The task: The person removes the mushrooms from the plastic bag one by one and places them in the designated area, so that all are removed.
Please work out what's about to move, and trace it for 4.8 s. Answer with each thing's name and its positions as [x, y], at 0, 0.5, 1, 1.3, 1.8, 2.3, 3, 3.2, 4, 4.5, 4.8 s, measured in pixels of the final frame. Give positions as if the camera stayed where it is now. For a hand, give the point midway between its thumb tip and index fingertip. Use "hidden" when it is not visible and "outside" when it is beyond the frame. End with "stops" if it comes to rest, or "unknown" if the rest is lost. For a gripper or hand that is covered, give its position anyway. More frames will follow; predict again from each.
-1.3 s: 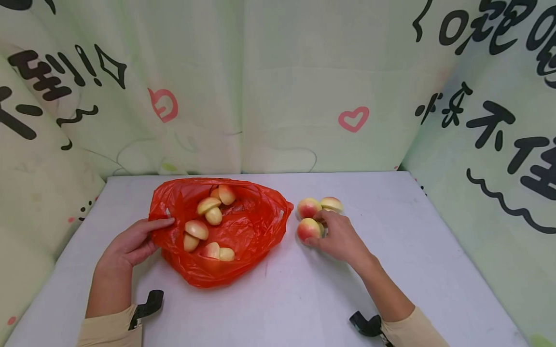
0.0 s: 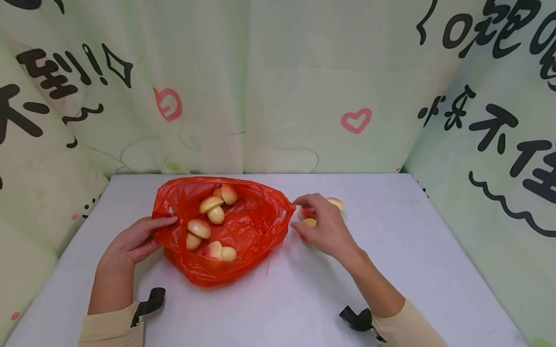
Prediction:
right hand: [300, 213] [282, 213] [251, 220] [240, 225] [230, 235] [223, 242] [223, 246] stops

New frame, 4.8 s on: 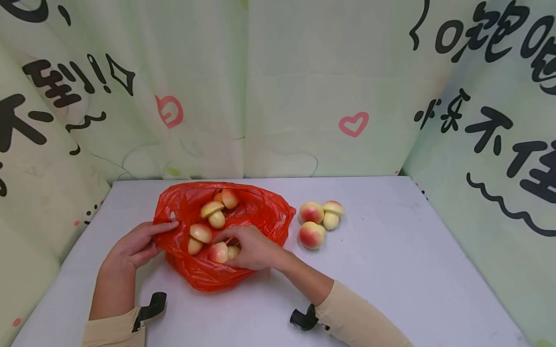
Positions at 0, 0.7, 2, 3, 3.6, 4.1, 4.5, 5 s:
toy mushroom with red cap: [222, 253] [228, 249] [255, 237] [283, 231] [301, 228] [310, 230] [317, 231] [329, 230]
right hand: [226, 251] [231, 247] [258, 235] [286, 228] [303, 227] [312, 227] [321, 227] [332, 226]

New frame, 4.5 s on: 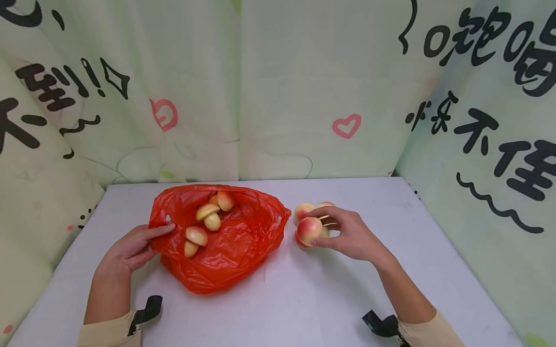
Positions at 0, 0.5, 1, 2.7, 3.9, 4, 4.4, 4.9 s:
toy mushroom with red cap: [312, 231] [324, 230] [333, 231] [334, 239] [334, 246] stops
right hand: [316, 228] [327, 227] [337, 229] [338, 234] [334, 224] [332, 222] [312, 215] [286, 214]

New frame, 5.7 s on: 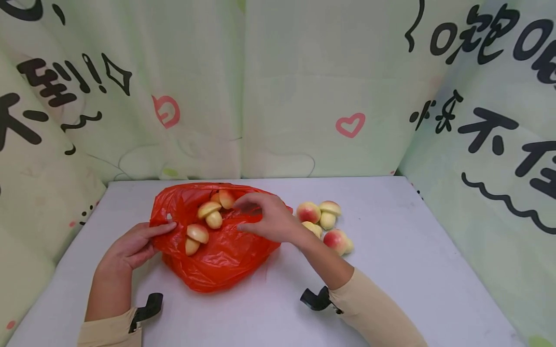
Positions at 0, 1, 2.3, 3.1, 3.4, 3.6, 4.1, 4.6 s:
toy mushroom with red cap: [195, 238] [195, 238] [192, 240] [194, 241] [194, 241] [196, 240] [201, 236] [210, 227]
right hand: [244, 217] [210, 228] [200, 234] [198, 235] [198, 235] [200, 233] [207, 231] [216, 224]

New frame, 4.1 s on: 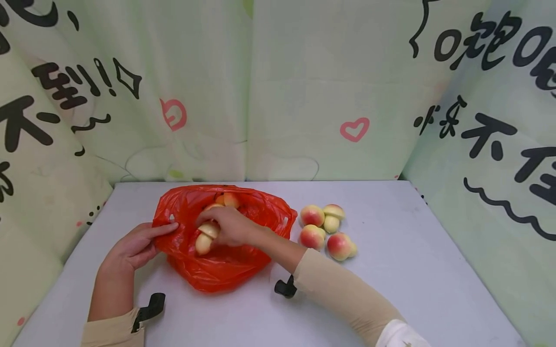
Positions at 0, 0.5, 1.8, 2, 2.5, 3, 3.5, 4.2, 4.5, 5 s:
toy mushroom with red cap: [206, 238] [215, 229] [246, 228] [252, 226] [269, 232] [283, 239] [294, 246] [301, 256] [302, 262] [303, 267]
right hand: [211, 233] [220, 226] [251, 224] [258, 224] [275, 228] [289, 236] [299, 244] [306, 254] [307, 259] [307, 265]

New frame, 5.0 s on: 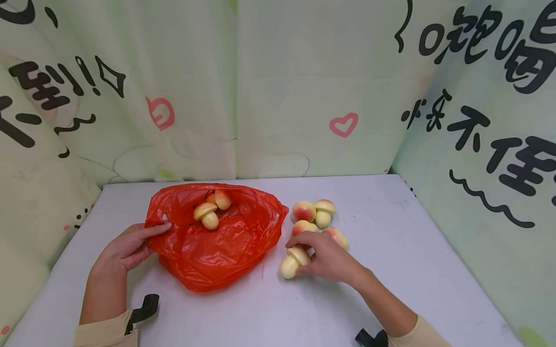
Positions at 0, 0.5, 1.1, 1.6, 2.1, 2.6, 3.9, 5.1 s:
right hand: [298, 259] [299, 255] [299, 256] [298, 257] [298, 256] [299, 255] [312, 253] [280, 214]

